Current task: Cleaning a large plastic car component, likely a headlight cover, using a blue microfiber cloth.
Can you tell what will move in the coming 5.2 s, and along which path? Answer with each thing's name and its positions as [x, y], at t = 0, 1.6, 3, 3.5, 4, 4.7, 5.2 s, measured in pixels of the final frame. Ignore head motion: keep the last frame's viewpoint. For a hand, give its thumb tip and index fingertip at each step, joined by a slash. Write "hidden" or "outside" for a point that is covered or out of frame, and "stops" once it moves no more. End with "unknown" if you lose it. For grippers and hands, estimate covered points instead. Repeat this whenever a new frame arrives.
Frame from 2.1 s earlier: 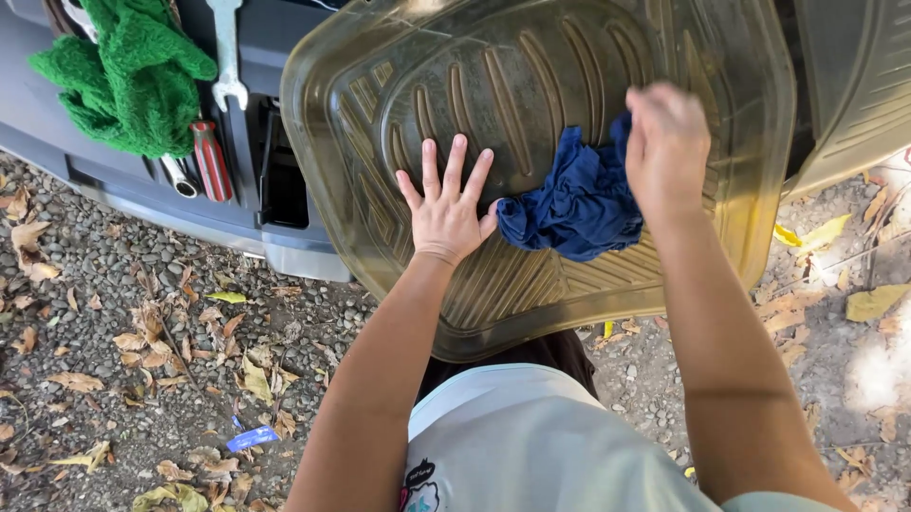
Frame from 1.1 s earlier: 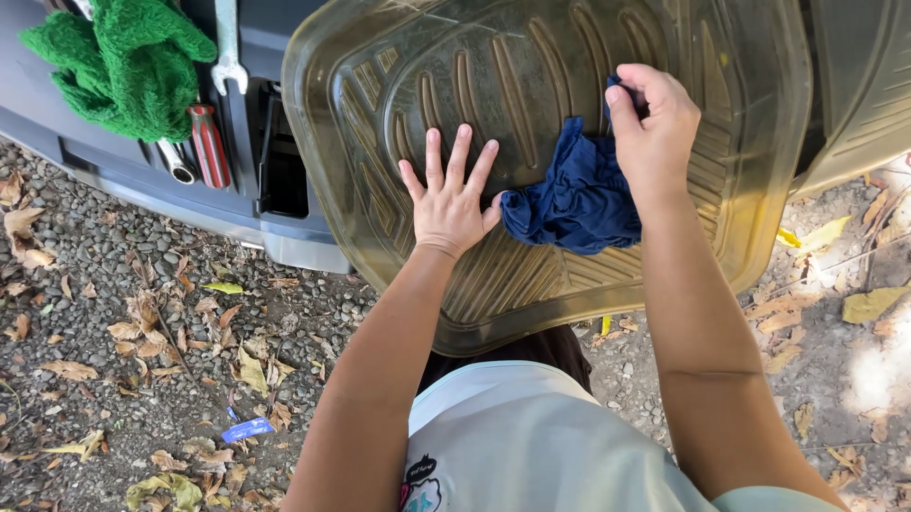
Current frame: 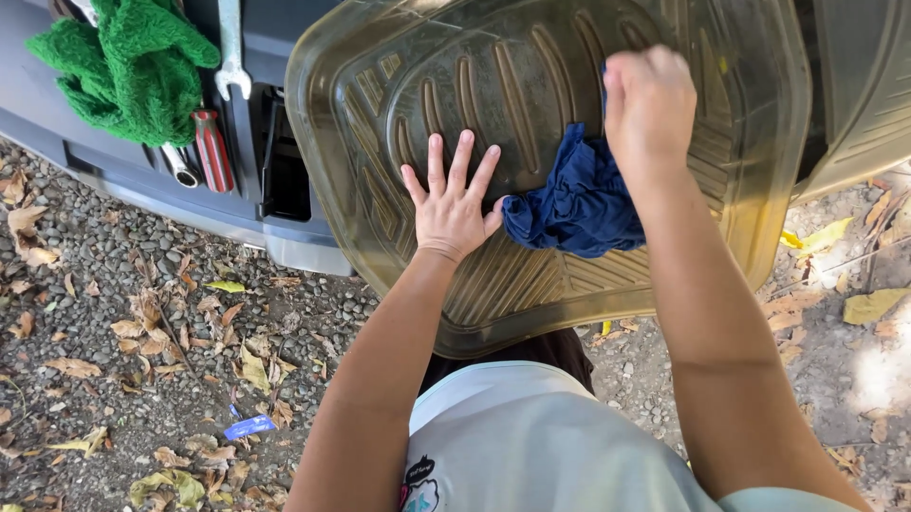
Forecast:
blue cloth: [578, 198] hidden [592, 35] [379, 139] [691, 194] [698, 288] [725, 175]
translucent ribbed car floor mat: [549, 145] [549, 145] [549, 145] [549, 145] [546, 169] [540, 180] [553, 163]
left hand: [504, 201]/[497, 148] [508, 196]/[501, 146] [493, 191]/[477, 153] [492, 193]/[482, 161] [492, 185]/[484, 142] [491, 183]/[485, 141] [495, 260]/[462, 191]

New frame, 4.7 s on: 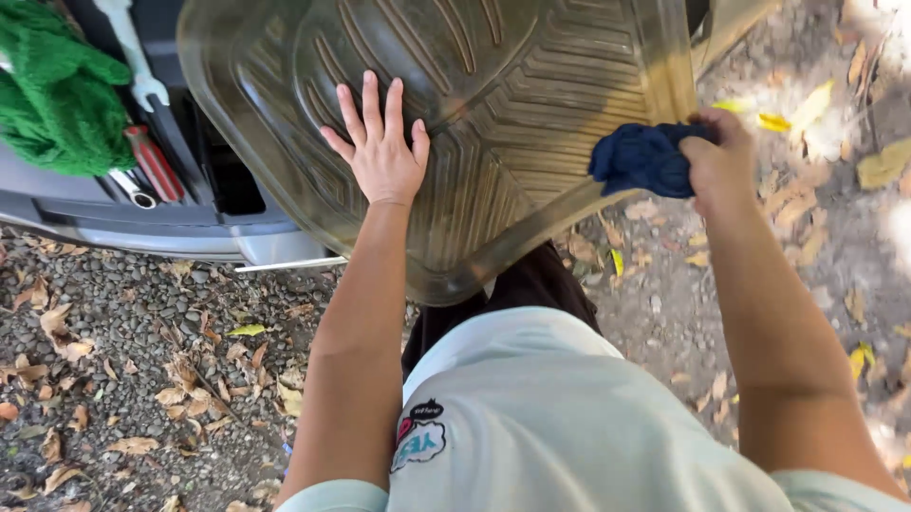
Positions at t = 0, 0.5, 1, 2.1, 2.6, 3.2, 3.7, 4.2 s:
blue cloth: [646, 158] [610, 22] [457, 89] outside [798, 52] [865, 171] [685, 230] [648, 23]
translucent ribbed car floor mat: [448, 92] [447, 61] [466, 53] [483, 28] outside [508, 104] [466, 102] [475, 87]
left hand: [418, 121]/[396, 81] [448, 196]/[392, 135] [447, 203]/[393, 141] [436, 193]/[386, 129] [31, 20]/outside [311, 231]/[158, 166] [369, 279]/[323, 248] [381, 191]/[336, 156]
right hand: [686, 145]/[689, 115] [626, 17]/outside [487, 109]/[466, 90] outside unknown

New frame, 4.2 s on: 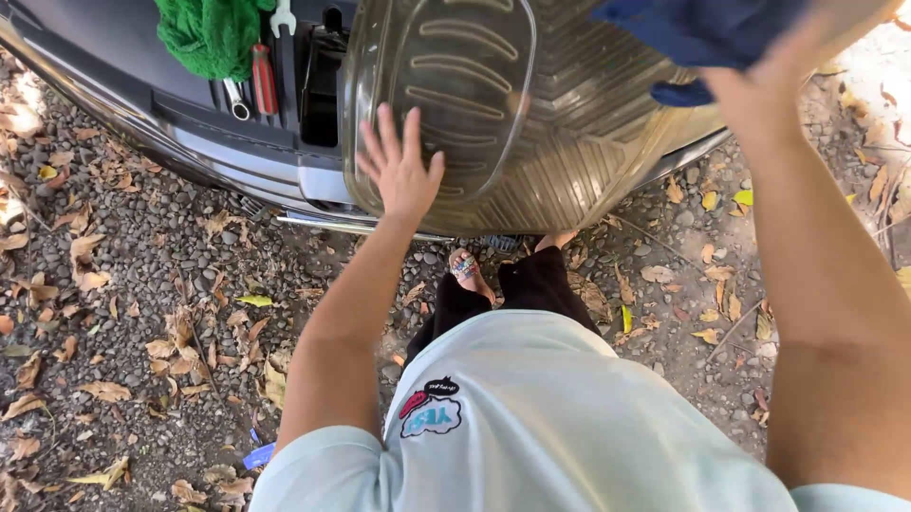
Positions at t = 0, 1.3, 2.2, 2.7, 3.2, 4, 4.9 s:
blue cloth: [705, 31] outside [520, 1] [596, 209] [644, 69] [510, 147] [441, 89]
left hand: [437, 159]/[410, 113] [459, 136]/[427, 92] [459, 143]/[427, 96] [455, 141]/[425, 91] [456, 139]/[421, 94] [454, 143]/[422, 96] [459, 142]/[414, 102]
right hand: [663, 110]/[713, 28] [387, 8]/outside outside [602, 200]/[621, 201] [619, 76]/[664, 37] [542, 171]/[543, 147] [568, 44]/[591, 7]

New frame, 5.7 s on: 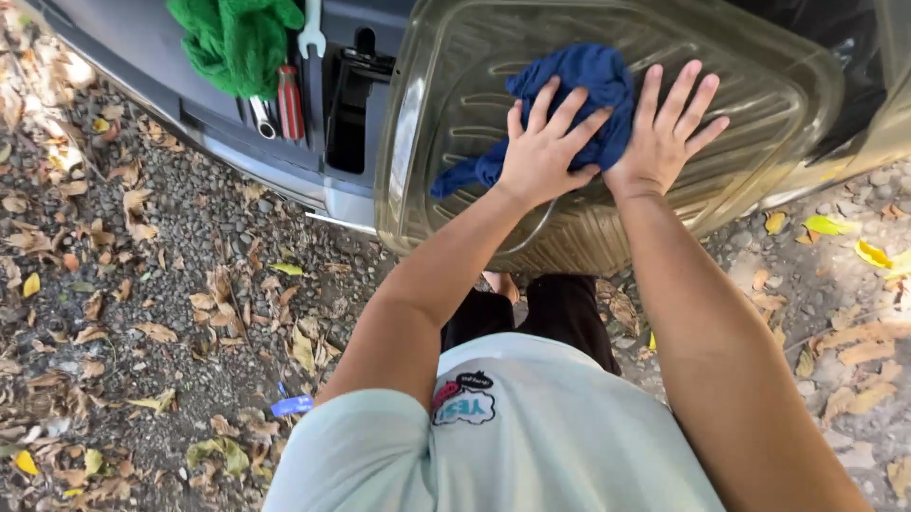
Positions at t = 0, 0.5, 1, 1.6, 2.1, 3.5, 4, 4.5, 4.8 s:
blue cloth: [569, 100] [566, 107] [496, 162] [428, 215] [425, 217] [447, 41] [458, 109] [423, 91] [534, 217]
translucent ribbed car floor mat: [598, 128] [598, 128] [598, 128] [598, 128] [601, 161] [610, 103] stops
left hand: [589, 169]/[602, 115] [573, 164]/[581, 128] unknown
right hand: [610, 105]/[655, 65] [612, 120]/[657, 66] [608, 111]/[657, 66] [618, 114]/[671, 66] [792, 188]/[791, 199] [651, 123]/[711, 79] [653, 120]/[711, 77] [647, 128]/[712, 79] [647, 127]/[713, 79]

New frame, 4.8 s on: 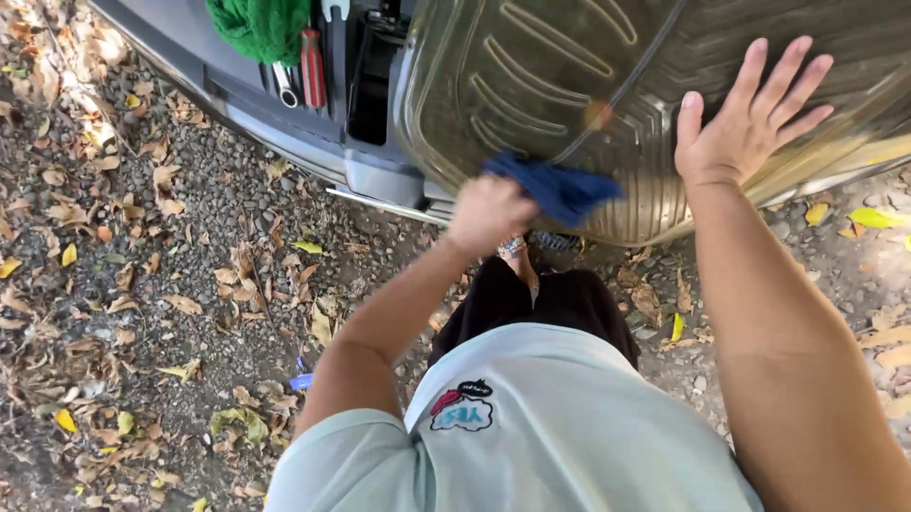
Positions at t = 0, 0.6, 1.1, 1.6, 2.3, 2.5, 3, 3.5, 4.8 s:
blue cloth: [555, 189] [450, 186] [611, 178] [469, 63] [464, 8] outside outside [689, 38] [813, 72]
left hand: [521, 218]/[532, 204] [493, 213]/[471, 199] [634, 259]/[637, 231] [465, 112]/[457, 87] [475, 15]/outside [634, 45]/[639, 6] [634, 7]/outside [573, 86]/[558, 31] [562, 86]/[542, 34]
right hand: [684, 90]/[762, 36] [691, 84]/[766, 39] [692, 85]/[767, 30] [680, 95]/[756, 37] [666, 99]/[713, 47] [666, 99]/[714, 45] [665, 97]/[716, 43] [657, 108]/[707, 87] [822, 65]/[873, 0]

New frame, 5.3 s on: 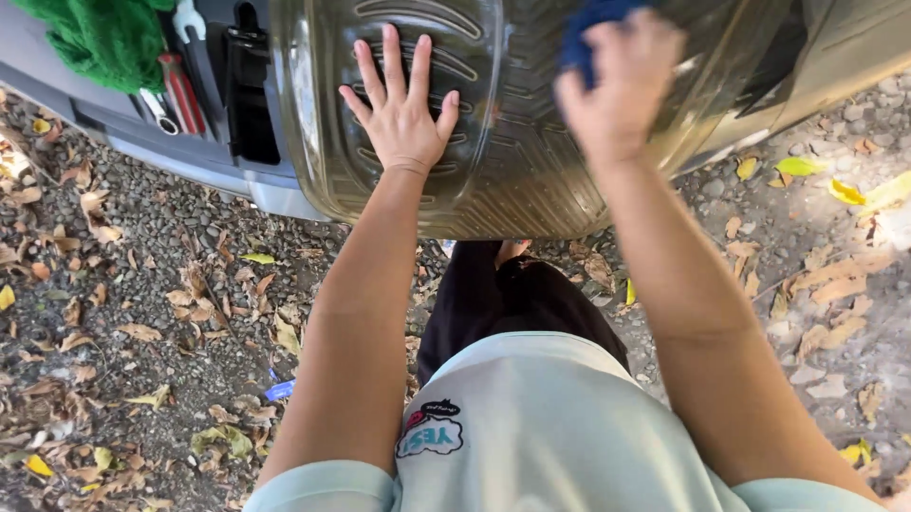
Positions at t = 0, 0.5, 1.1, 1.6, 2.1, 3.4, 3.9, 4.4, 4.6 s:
blue cloth: [598, 36] [631, 106] [481, 146] [434, 175] [504, 223] [688, 119] [783, 27] outside outside
left hand: [456, 92]/[424, 41] [450, 89]/[420, 36] [452, 84]/[422, 32] [448, 79]/[417, 29] [450, 76]/[422, 27] [462, 88]/[440, 33] [462, 81]/[433, 30] [551, 112]/[542, 50] [548, 110]/[538, 47]
right hand: [562, 68]/[579, 54] [601, 137]/[617, 126] [487, 187]/[498, 176] [433, 212]/[446, 207] [505, 232]/[525, 228] [678, 116]/[702, 110] [780, 17]/outside outside outside

